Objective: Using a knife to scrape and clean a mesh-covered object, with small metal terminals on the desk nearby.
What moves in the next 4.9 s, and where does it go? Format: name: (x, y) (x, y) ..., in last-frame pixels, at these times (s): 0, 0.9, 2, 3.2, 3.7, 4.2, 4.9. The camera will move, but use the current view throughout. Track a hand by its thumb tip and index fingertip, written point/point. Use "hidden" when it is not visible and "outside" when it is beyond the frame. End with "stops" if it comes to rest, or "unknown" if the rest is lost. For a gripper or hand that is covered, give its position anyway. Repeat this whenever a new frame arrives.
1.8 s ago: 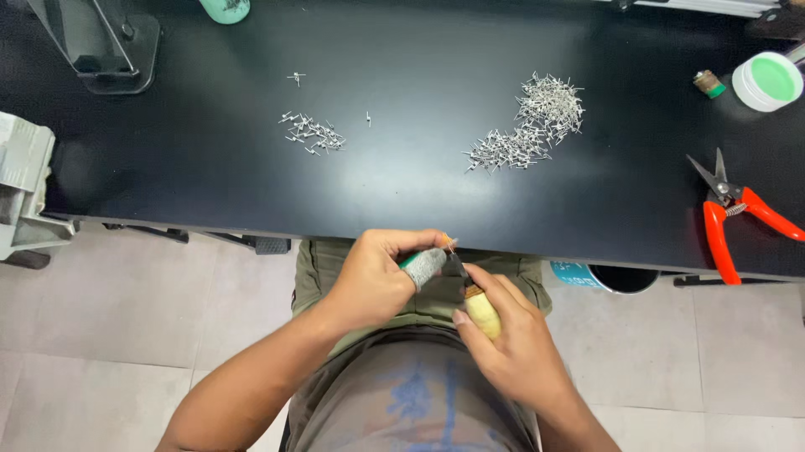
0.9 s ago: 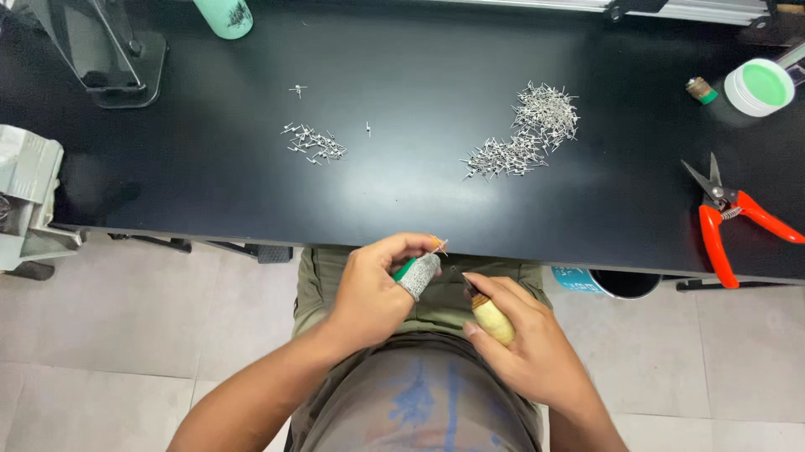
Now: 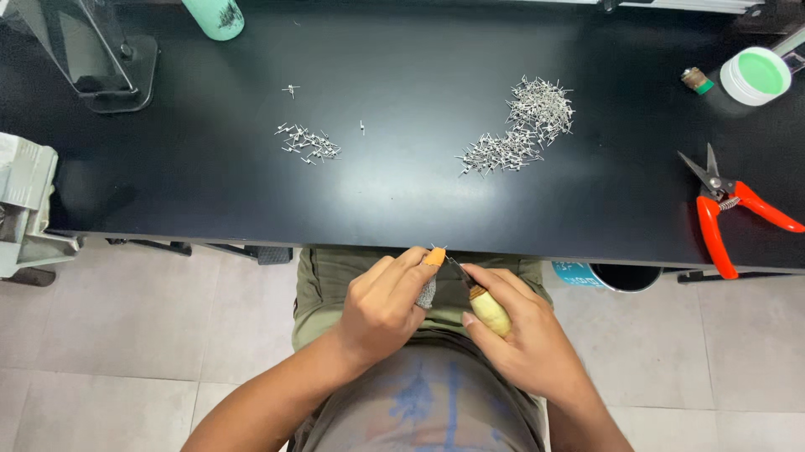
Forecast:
knife with yellow wrapped handle: (485, 305) (475, 307) (494, 345) (510, 140) (571, 157) (455, 172) (479, 221)
green-handled pin tool: hidden hidden hidden (284, 156) (295, 201) (348, 264) (370, 282)
small metal terminal: (441, 251) hidden (418, 362) hidden hidden hidden hidden
left hand: (399, 281)/(430, 267) (431, 265)/(432, 258) (404, 363)/(386, 377) (290, 153)/(296, 118) (319, 187)/(313, 153) (378, 260)/(380, 228) (399, 279)/(406, 254)
right hand: (467, 316)/(461, 268) (468, 315)/(457, 268) (491, 348)/(461, 334) (507, 169)/(492, 133) (538, 179)/(541, 136) (447, 189)/(447, 169) (480, 229)/(472, 224)

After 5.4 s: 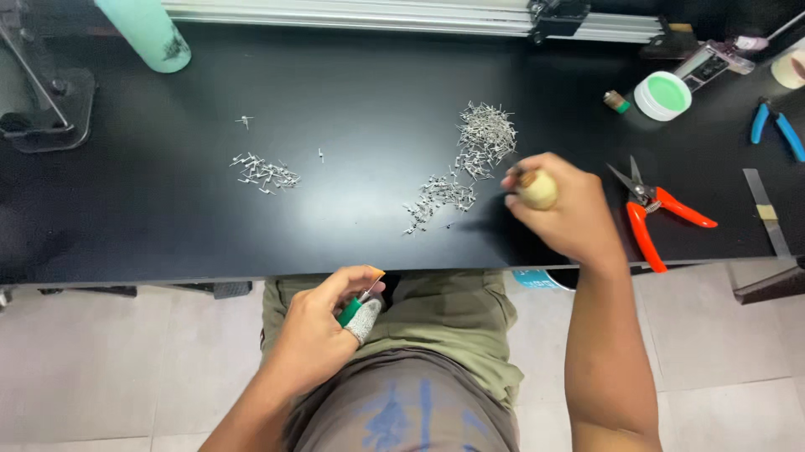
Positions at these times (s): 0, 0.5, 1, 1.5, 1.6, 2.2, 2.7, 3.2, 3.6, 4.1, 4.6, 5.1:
knife with yellow wrapped handle: (535, 186) (458, 224) (545, 199) (504, 257) (502, 260) (484, 288) (450, 335) (443, 335) (443, 335) (447, 337) (443, 332) (445, 331)
green-handled pin tool: (351, 310) (366, 316) (381, 306) (401, 312) (399, 314) (399, 311) (374, 302) (374, 306) (375, 309) (375, 313) (373, 297) (373, 302)
left hand: (349, 324)/(380, 280) (377, 319)/(401, 284) (407, 294)/(419, 272) (425, 290)/(443, 280) (426, 291)/(442, 282) (418, 307)/(436, 290) (406, 297)/(413, 277) (406, 300)/(416, 281) (364, 314)/(406, 271) (371, 316)/(406, 285) (379, 307)/(409, 279) (379, 309)/(408, 279)
right hand: (508, 200)/(514, 176) (458, 230)/(451, 222) (509, 203)/(534, 172) (469, 271)/(486, 236) (465, 273)/(483, 238) (434, 296)/(457, 272) (430, 344)/(431, 296) (424, 344)/(425, 298) stops

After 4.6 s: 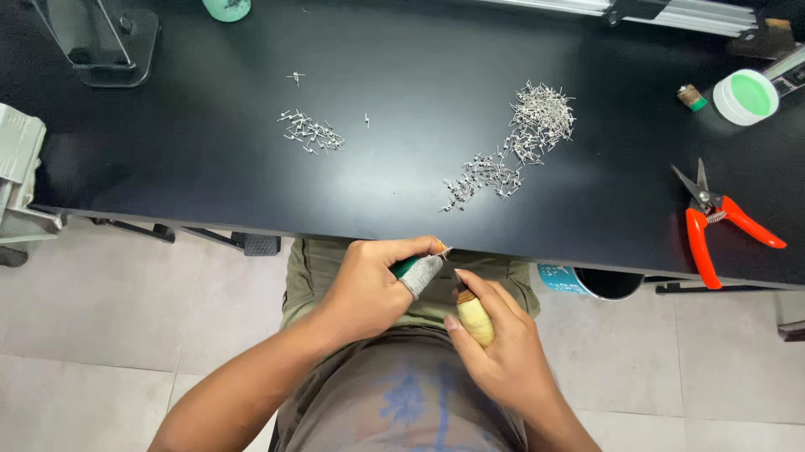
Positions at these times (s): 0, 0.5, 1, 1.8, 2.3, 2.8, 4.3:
left hand: (410, 277)/(444, 254) (410, 279)/(443, 253) (399, 275)/(436, 249) (445, 256)/(449, 261) (410, 266)/(448, 259) (442, 270)/(451, 251) (436, 270)/(450, 252)

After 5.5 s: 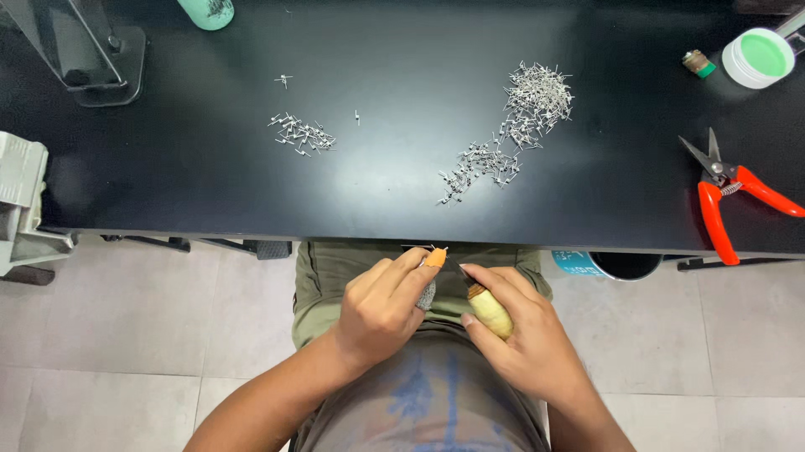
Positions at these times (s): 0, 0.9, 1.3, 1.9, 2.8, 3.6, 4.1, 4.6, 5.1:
knife with yellow wrapped handle: (485, 306) (479, 311) (505, 336) (484, 349) (468, 354) (603, 196) (632, 185) stops
green-handled pin tool: hidden hidden hidden hidden hidden hidden (478, 298) (497, 295) (491, 296)
red-handled snips: (727, 185) (727, 185) (727, 185) (727, 185) (727, 185) (727, 185) (777, 185) (623, 324) (562, 313)
small metal terminal: (439, 249) (418, 315) (405, 357) (403, 373) (406, 364) (413, 342) hidden hidden hidden
left hand: (398, 290)/(433, 265) (429, 266)/(428, 258) (387, 369)/(394, 357) (393, 365)/(376, 386) (392, 365)/(374, 379) (393, 362)/(395, 348) (497, 266)/(513, 272) (511, 238)/(503, 251) (510, 249)/(498, 257)
right hand: (468, 317)/(463, 269) (473, 313)/(465, 268) (522, 343)/(481, 332) (475, 350)/(453, 345) (471, 365)/(450, 336) (576, 207)/(604, 159) (708, 195)/(748, 161) (517, 343)/(546, 272) (501, 340)/(527, 272)

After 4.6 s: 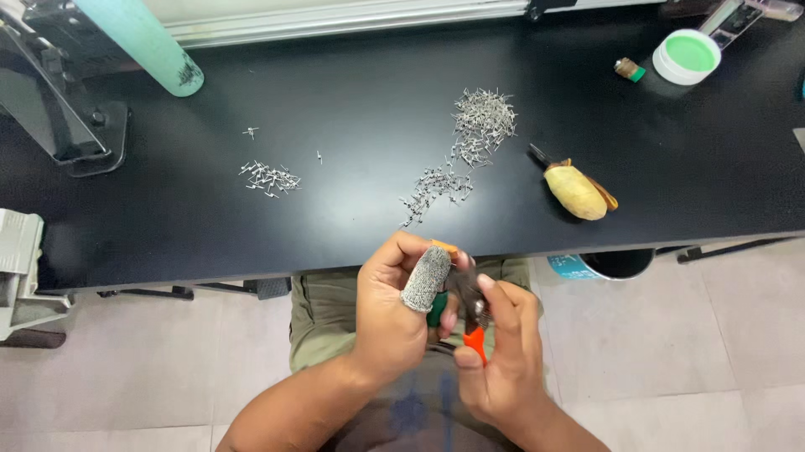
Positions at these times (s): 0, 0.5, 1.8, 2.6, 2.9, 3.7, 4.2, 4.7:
knife with yellow wrapped handle: (574, 188) (574, 188) (574, 188) (479, 203) (421, 213) (496, 268) (477, 281) (439, 316)
green-handled pin tool: (436, 309) (432, 310) (233, 193) (319, 279) (340, 284) hidden hidden (364, 286)
red-handled snips: (473, 320) (457, 318) (649, 172) (639, 170) stops
small metal terminal: hidden hidden hidden hidden hidden hidden (422, 275) (399, 260)
left hand: (442, 254)/(440, 267) (445, 264)/(435, 273) (260, 175)/(242, 167) (349, 265)/(347, 252) (369, 272)/(369, 260) (404, 288)/(429, 276) (399, 285)/(416, 261) (396, 279)/(404, 259)
right hand: (465, 352)/(488, 281) (452, 351)/(473, 284) (634, 173)/(670, 134) (448, 232)/(458, 183) (421, 228)/(420, 207) (453, 277)/(469, 258) (435, 283)/(456, 263) (419, 322)/(420, 278)

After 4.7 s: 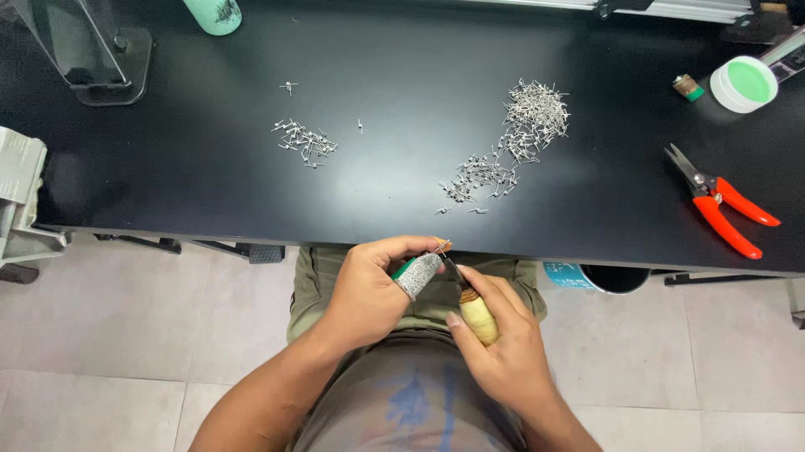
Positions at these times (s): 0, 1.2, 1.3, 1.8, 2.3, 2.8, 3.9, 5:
knife with yellow wrapped handle: (475, 311) (474, 309) (474, 308) (471, 316) (466, 317) (507, 208) (492, 201) (504, 206)
green-handled pin tool: (402, 270) hidden hidden (398, 262) (402, 266) (286, 181) (383, 273) (394, 283)
small metal terminal: (443, 247) (446, 248) (446, 245) (439, 246) (442, 254) (315, 164) hidden hidden
left hand: (437, 268)/(448, 247) (437, 261)/(449, 255) (405, 264)/(439, 245) (423, 262)/(441, 248) (423, 271)/(442, 253) (286, 192)/(315, 164) (400, 276)/(417, 254) (410, 290)/(432, 268)
right hand: (454, 314)/(461, 269) (453, 311)/(460, 265) (452, 313)/(460, 266) (452, 322)/(455, 274) (447, 325)/(452, 274) (489, 221)/(492, 197) (481, 217)/(476, 192) (488, 222)/(494, 198)

